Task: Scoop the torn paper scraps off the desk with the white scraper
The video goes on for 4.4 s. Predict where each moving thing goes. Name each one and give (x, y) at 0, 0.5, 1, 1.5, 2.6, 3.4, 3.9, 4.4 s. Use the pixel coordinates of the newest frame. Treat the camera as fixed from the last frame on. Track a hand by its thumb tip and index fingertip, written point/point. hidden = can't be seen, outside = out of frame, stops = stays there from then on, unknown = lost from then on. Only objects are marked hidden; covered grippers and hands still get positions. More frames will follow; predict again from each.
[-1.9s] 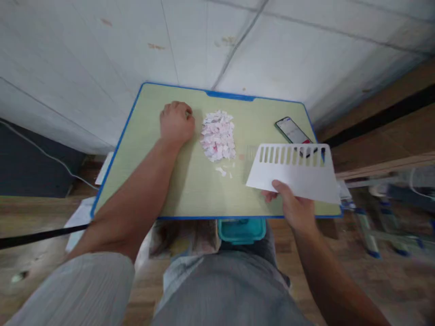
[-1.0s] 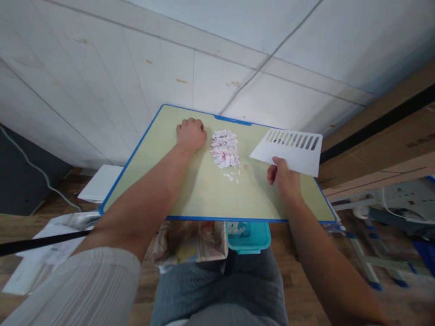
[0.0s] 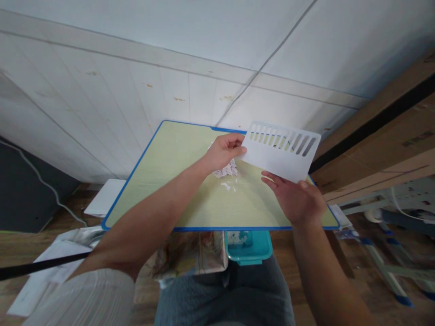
white slotted plastic scraper: (279, 153) (278, 157) (265, 175) (276, 179) (275, 181) (268, 177) (266, 185) (270, 184)
small bunch of torn paper scraps: (228, 187) (228, 187) (228, 187) (228, 187) (229, 194) (227, 192) (225, 211) hidden
left hand: (253, 153)/(249, 148) (248, 154)/(245, 149) (199, 138)/(200, 133) (201, 141)/(200, 138) (201, 143)/(202, 141) (206, 141)/(204, 139) (203, 142)/(204, 141) (213, 141)/(206, 138)
right hand: (291, 178)/(281, 171) (260, 168)/(259, 172) (249, 184)/(247, 199) (256, 186)/(255, 203) (257, 193)/(262, 208) (245, 186)/(254, 207) (249, 201)/(257, 217) unknown

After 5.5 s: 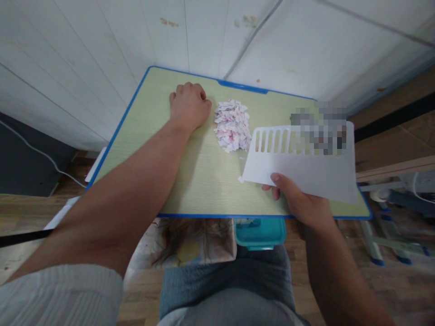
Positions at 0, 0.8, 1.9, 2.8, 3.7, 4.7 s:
white slotted plastic scraper: (302, 162) (294, 162) (299, 167) (299, 170) (317, 170) (317, 174)
left hand: (222, 97)/(209, 98) (208, 102)/(208, 98) (203, 102)/(203, 100) stops
right hand: (271, 174)/(276, 196) (267, 177)/(275, 195) (276, 182)/(284, 200) (275, 187)/(285, 199) (289, 185)/(296, 200) (290, 188)/(299, 195)

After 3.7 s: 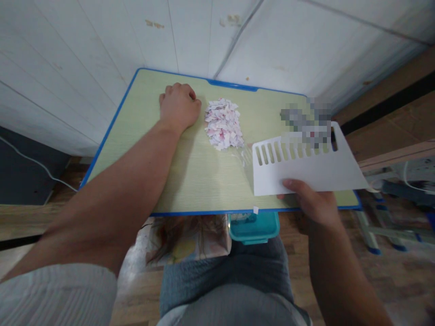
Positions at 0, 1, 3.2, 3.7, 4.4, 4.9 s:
white slotted plastic scraper: (306, 164) (307, 168) hidden (280, 162) (298, 189) (298, 196)

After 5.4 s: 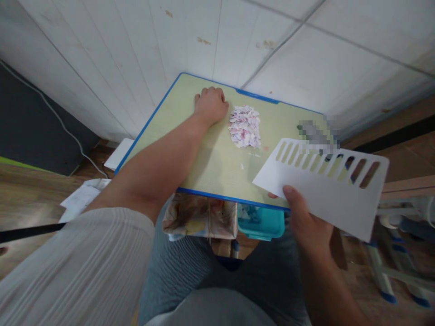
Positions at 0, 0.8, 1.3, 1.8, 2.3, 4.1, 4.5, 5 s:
white slotted plastic scraper: (322, 185) (311, 147) (284, 172) (282, 174) (293, 168) hidden (290, 132) (289, 135)
right hand: (284, 189)/(280, 189) (286, 153)/(284, 162) (261, 180)/(259, 189) (259, 185)/(260, 183) (272, 173)/(267, 191) unknown

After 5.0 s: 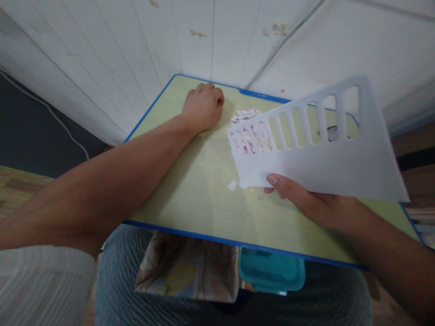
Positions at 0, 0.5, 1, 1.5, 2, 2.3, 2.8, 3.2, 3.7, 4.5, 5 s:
white slotted plastic scraper: (316, 150) (301, 148) (308, 156) (293, 178) (300, 160) (325, 137) (317, 139) (314, 145) (319, 146) (313, 152) (318, 138)
left hand: (217, 104)/(224, 108) (220, 104)/(228, 108) (225, 106)/(230, 107) (224, 104)/(229, 108) (226, 106)/(229, 107) (222, 104)/(227, 107) (215, 104)/(225, 107) (215, 105)/(225, 108) (215, 104)/(225, 108) (222, 106)/(230, 109) (217, 105)/(227, 108)
right hand: (263, 189)/(270, 198) (258, 184)/(271, 202) (270, 200)/(285, 214) (281, 224)/(286, 227) (278, 205)/(291, 210) (275, 177)/(296, 190) (273, 174)/(289, 190) (274, 182)/(290, 195) (278, 184)/(295, 193) (268, 194)/(285, 213) (269, 178)/(287, 199)

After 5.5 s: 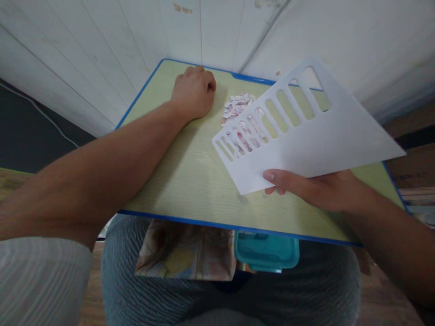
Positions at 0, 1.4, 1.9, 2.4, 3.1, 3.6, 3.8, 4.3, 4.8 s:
white slotted plastic scraper: (302, 133) (318, 115) (300, 137) (306, 128) (278, 160) (315, 125) (333, 109) (306, 131) (291, 142)
left hand: (211, 92)/(222, 97) (208, 90)/(214, 91) (209, 90)/(214, 91) (209, 89)/(214, 91) (210, 92)/(223, 92) (210, 92)/(222, 95) (208, 92)/(219, 94) (209, 90)/(217, 92) (214, 92)/(225, 92)
right hand: (261, 179)/(278, 198) (279, 157)/(299, 161) (265, 180)/(284, 189) (265, 169)/(285, 180) (244, 206)/(269, 225) unknown

